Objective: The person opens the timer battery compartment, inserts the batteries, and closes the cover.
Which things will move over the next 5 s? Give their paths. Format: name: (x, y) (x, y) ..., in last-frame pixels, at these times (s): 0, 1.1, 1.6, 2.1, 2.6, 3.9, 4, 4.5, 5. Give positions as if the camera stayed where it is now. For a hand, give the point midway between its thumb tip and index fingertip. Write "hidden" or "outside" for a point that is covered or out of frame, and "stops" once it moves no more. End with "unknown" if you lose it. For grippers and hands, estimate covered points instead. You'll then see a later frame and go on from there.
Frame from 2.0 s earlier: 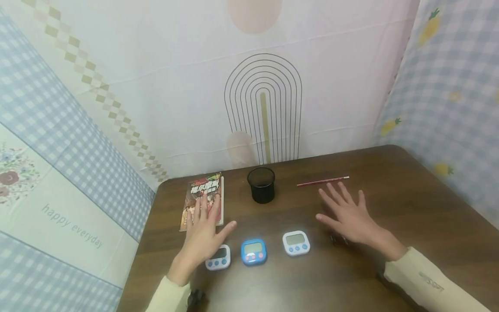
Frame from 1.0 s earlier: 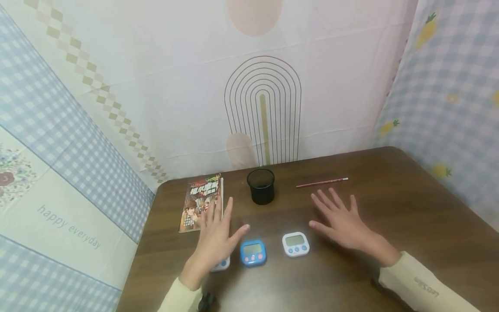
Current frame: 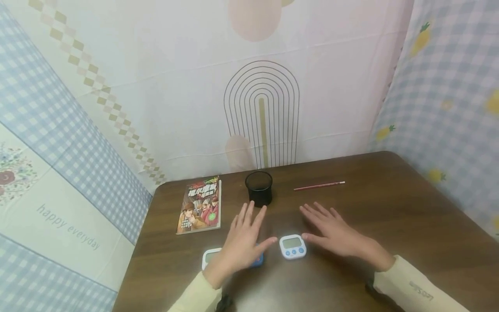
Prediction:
white digital timer: (292, 246) (292, 246) (292, 246) (300, 248) (299, 245) (293, 232) (293, 231) (292, 226) (292, 224)
right hand: (303, 220) (300, 222) (301, 223) (302, 232) (304, 230) (299, 225) stops

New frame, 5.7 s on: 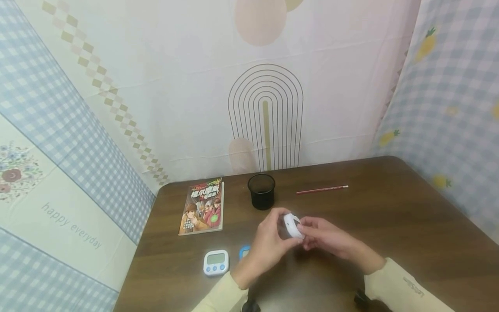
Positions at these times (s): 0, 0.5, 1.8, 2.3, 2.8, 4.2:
left hand: (297, 225) (296, 224) (290, 220) stops

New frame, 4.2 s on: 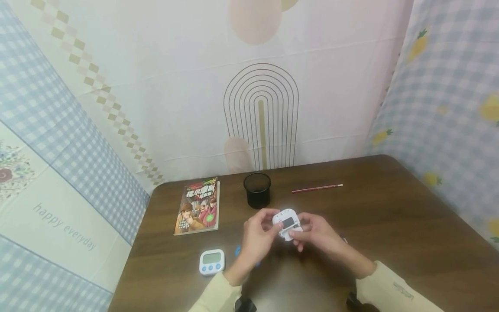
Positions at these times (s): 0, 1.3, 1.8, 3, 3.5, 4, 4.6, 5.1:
white battery cover: (291, 235) (292, 238) (292, 248) stops
right hand: (291, 229) (297, 236) (297, 245) (304, 240) (316, 236) (322, 239) (321, 243) (318, 237)

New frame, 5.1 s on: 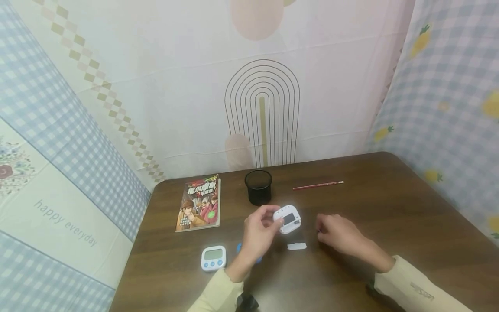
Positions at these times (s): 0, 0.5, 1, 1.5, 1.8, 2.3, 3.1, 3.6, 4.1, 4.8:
small dark battery: hidden (314, 228) (306, 228) (300, 219) (294, 222) (287, 225) stops
right hand: (319, 234) (314, 228) (309, 224) (304, 220) (301, 222) (289, 230) (289, 223) (288, 215) stops

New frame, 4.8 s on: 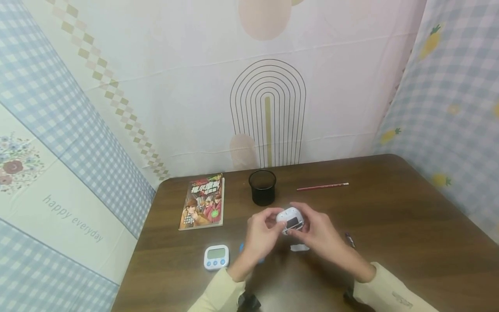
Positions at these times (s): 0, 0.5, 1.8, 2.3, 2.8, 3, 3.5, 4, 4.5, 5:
white battery cover: (299, 248) (299, 248) (298, 248) (298, 248) (297, 247) (297, 247) (296, 242) (295, 236) (294, 230) (293, 228)
right hand: (292, 218) (291, 220) (303, 246) (304, 246) (306, 248) (305, 247) (302, 242) (299, 237) (298, 231) (301, 226)

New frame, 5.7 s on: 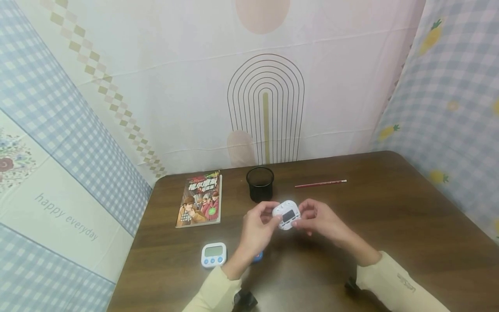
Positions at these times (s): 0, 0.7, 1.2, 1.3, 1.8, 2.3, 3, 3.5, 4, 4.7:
left hand: (283, 211) (283, 212) (283, 211) (283, 211) (283, 210) (283, 210) (283, 211) (281, 209) (285, 207) (293, 210)
right hand: (297, 219) (295, 219) (293, 217) (291, 216) (291, 215) (292, 215) (293, 217) (290, 213) (294, 206) (295, 208)

